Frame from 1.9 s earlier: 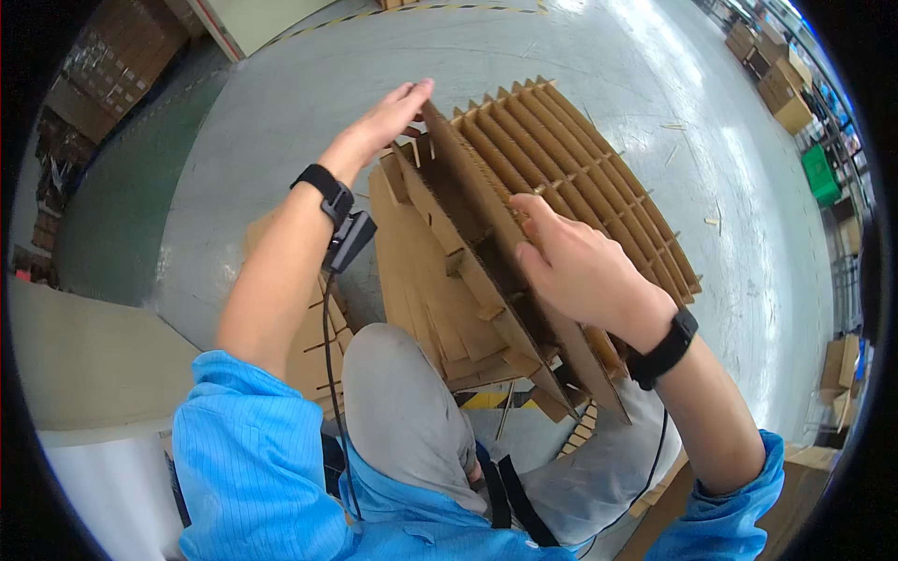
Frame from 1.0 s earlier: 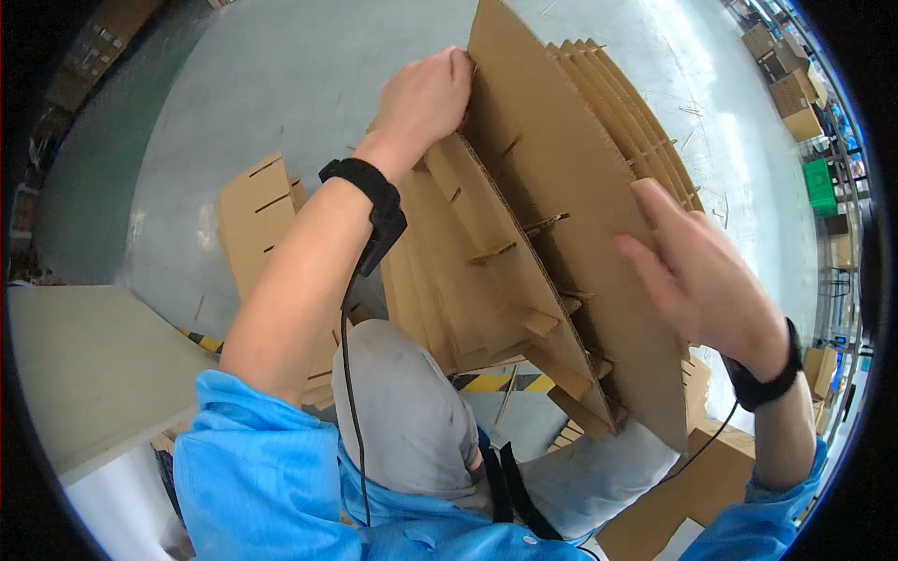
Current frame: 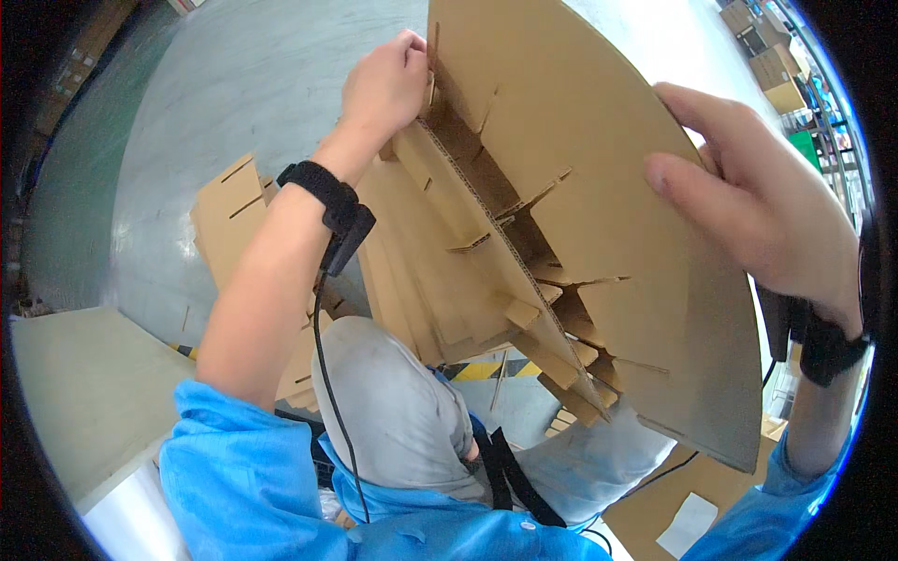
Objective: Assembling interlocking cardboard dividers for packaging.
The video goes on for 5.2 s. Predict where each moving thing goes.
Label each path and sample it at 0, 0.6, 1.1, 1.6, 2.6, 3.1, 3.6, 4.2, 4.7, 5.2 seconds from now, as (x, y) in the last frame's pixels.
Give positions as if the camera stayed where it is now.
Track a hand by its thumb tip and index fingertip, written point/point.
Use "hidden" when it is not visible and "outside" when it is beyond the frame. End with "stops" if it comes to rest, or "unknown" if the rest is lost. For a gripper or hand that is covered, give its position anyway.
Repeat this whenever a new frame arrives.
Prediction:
cardboard divider grid: (505, 259) (511, 255) (574, 180) stops
slotted cardboard strip: (596, 196) (576, 196) (519, 185) (511, 214) (500, 208) stops
left hand: (414, 51)/(418, 51) (409, 48)/(415, 36) (424, 6)/(418, 0) (468, 61)/(438, 31) (542, 91)/(505, 59) (586, 35)/(567, 19) unknown
right hand: (670, 166)/(655, 92) (619, 152)/(608, 99) (558, 259)/(584, 218) (584, 318)/(606, 264) (533, 316)/(570, 251) (519, 315)/(555, 250) (530, 296)/(563, 240) (539, 296)/(569, 243) (541, 296)/(572, 243) (518, 321)/(550, 265)

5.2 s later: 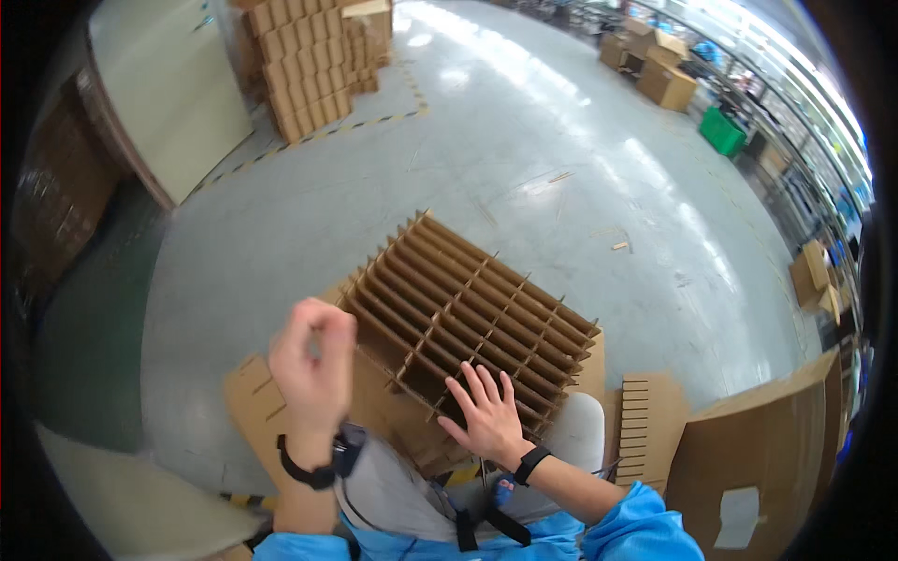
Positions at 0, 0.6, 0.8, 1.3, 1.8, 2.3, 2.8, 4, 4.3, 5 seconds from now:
slotted cardboard strip: (264, 414) (280, 422) (277, 417) (236, 406) (517, 371) (444, 354) (451, 350) (409, 368) (405, 366) (418, 364)
left hand: (338, 311)/(342, 327) (322, 486)/(288, 489) (310, 480)/(279, 486) (274, 490)/(258, 471) (399, 389)/(372, 350) (315, 267)/(319, 254) (322, 263)/(333, 258) (354, 267)/(335, 248) (307, 253)/(310, 252) (328, 291)/(324, 284)
right hand: (443, 419)/(453, 379) (467, 409)/(472, 371) (460, 408)/(466, 371) (421, 511)/(412, 444) (560, 373)/(549, 355) (523, 394)/(524, 379) (526, 382)/(526, 368) (453, 411)/(445, 370) (470, 416)/(450, 377) (388, 346)/(380, 317)

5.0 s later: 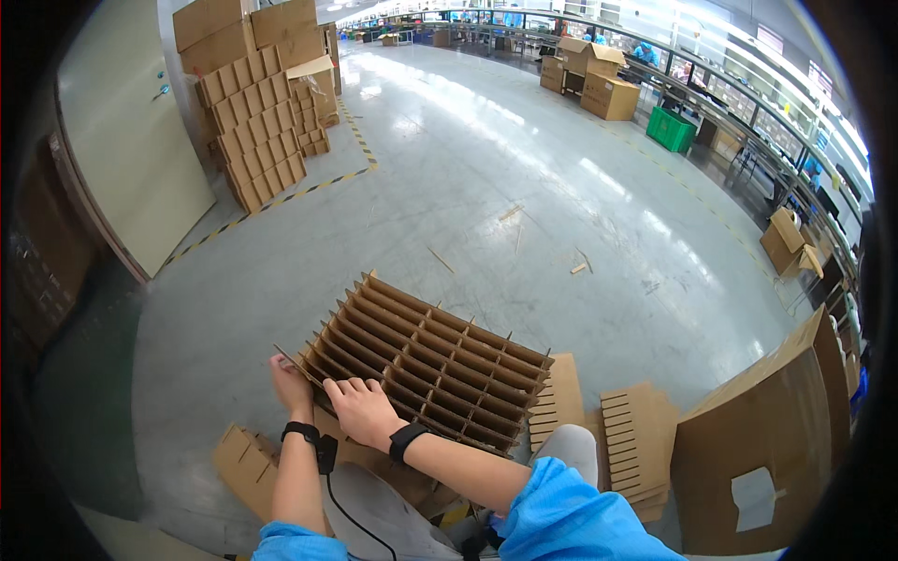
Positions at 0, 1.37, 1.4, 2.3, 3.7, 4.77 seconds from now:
cardboard divider grid: (421, 367) (421, 367) (421, 367) (421, 367) (421, 367) (417, 385)
slotted cardboard strip: (379, 424) (394, 419) (391, 419) (380, 432) (363, 425) (366, 437)
left hand: (287, 366)/(283, 361) (279, 368)/(279, 365) (278, 370)/(279, 368) (288, 374)/(292, 372) (348, 344)/(326, 329) (348, 342)/(326, 337)
right hand: (344, 410)/(332, 385) (322, 377)/(321, 362) (320, 377)/(319, 363) (323, 386)/(329, 381) (396, 480)/(391, 441) (406, 491)/(403, 453)

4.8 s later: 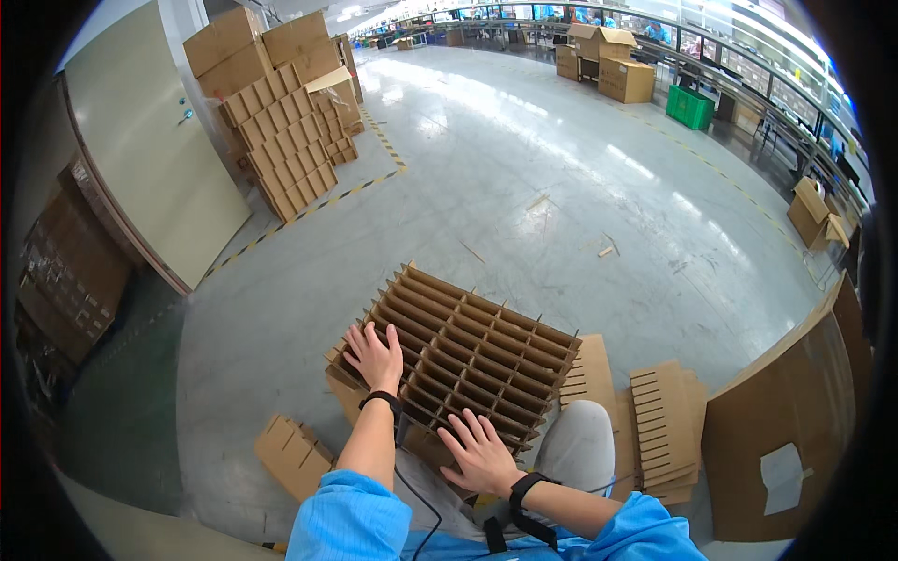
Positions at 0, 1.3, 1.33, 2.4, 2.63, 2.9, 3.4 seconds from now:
left hand: (391, 327)/(370, 324) (368, 314)/(349, 315) (366, 314)/(348, 316) outside/(133, 435) unknown
right hand: (442, 465)/(441, 428) (441, 469)/(446, 437) (439, 470)/(445, 439) (466, 434)/(466, 402) (473, 452)/(474, 419) (481, 396)/(486, 363) (484, 391)/(495, 377)

